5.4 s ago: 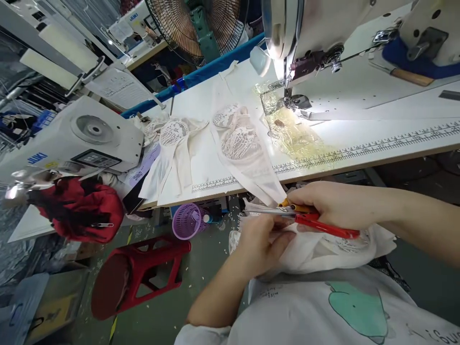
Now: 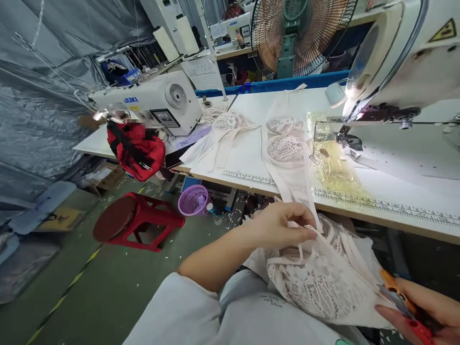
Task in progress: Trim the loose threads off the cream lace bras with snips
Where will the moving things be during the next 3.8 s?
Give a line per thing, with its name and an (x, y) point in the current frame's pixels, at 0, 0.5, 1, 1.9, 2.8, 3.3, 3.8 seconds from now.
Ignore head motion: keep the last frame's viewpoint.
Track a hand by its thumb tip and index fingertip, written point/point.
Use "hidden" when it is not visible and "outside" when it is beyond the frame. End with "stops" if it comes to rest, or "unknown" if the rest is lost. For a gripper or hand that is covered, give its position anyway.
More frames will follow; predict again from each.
red and orange handled scissors: (415, 267) (443, 245) outside (414, 236) (394, 265) (415, 285) (439, 307)
cream lace bra: (320, 278) (355, 288) (345, 282) (339, 271) (322, 266) (319, 263) (318, 262)
left hand: (320, 238)/(313, 234) (367, 239)/(382, 201) (390, 247)/(361, 254) (371, 234)/(341, 244) (348, 224)/(331, 234) (318, 215)/(311, 218) (273, 205)/(274, 204)

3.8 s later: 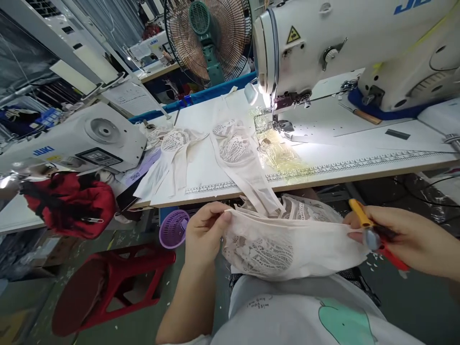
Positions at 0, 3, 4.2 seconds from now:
red and orange handled scissors: (372, 238) (371, 228) (379, 233)
cream lace bra: (284, 246) (301, 239) (338, 239)
left hand: (229, 213)/(229, 211) (271, 230)/(272, 231) (340, 213)/(333, 227)
right hand: (356, 233)/(354, 236) (347, 227)/(354, 230) (353, 238)/(380, 229)

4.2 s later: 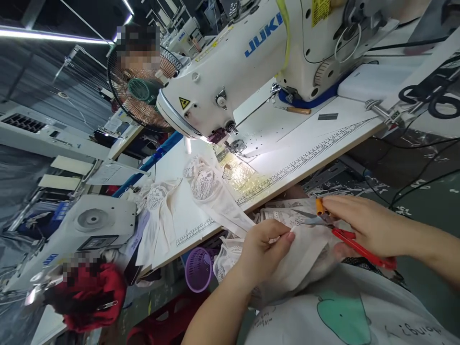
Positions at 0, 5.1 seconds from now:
red and orange handled scissors: (339, 233) (245, 293)
cream lace bra: (302, 257) (182, 195)
left hand: (292, 232)/(293, 246) (235, 307)/(240, 295)
right hand: (320, 246)/(339, 229) (257, 305)/(249, 307)

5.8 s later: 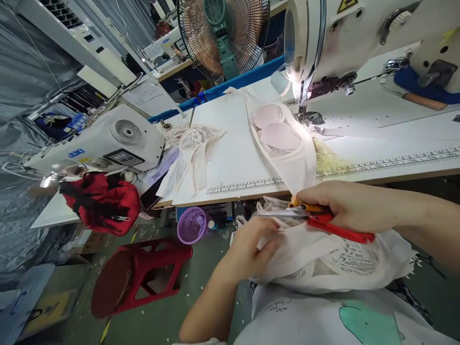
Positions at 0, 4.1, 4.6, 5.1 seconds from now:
red and orange handled scissors: (316, 218) hidden hidden (448, 208)
cream lace bra: (316, 257) (322, 273) (325, 278) (360, 283)
left hand: (275, 241)/(279, 235) (300, 245)/(295, 246) (293, 233)/(293, 235) (379, 228)/(371, 173)

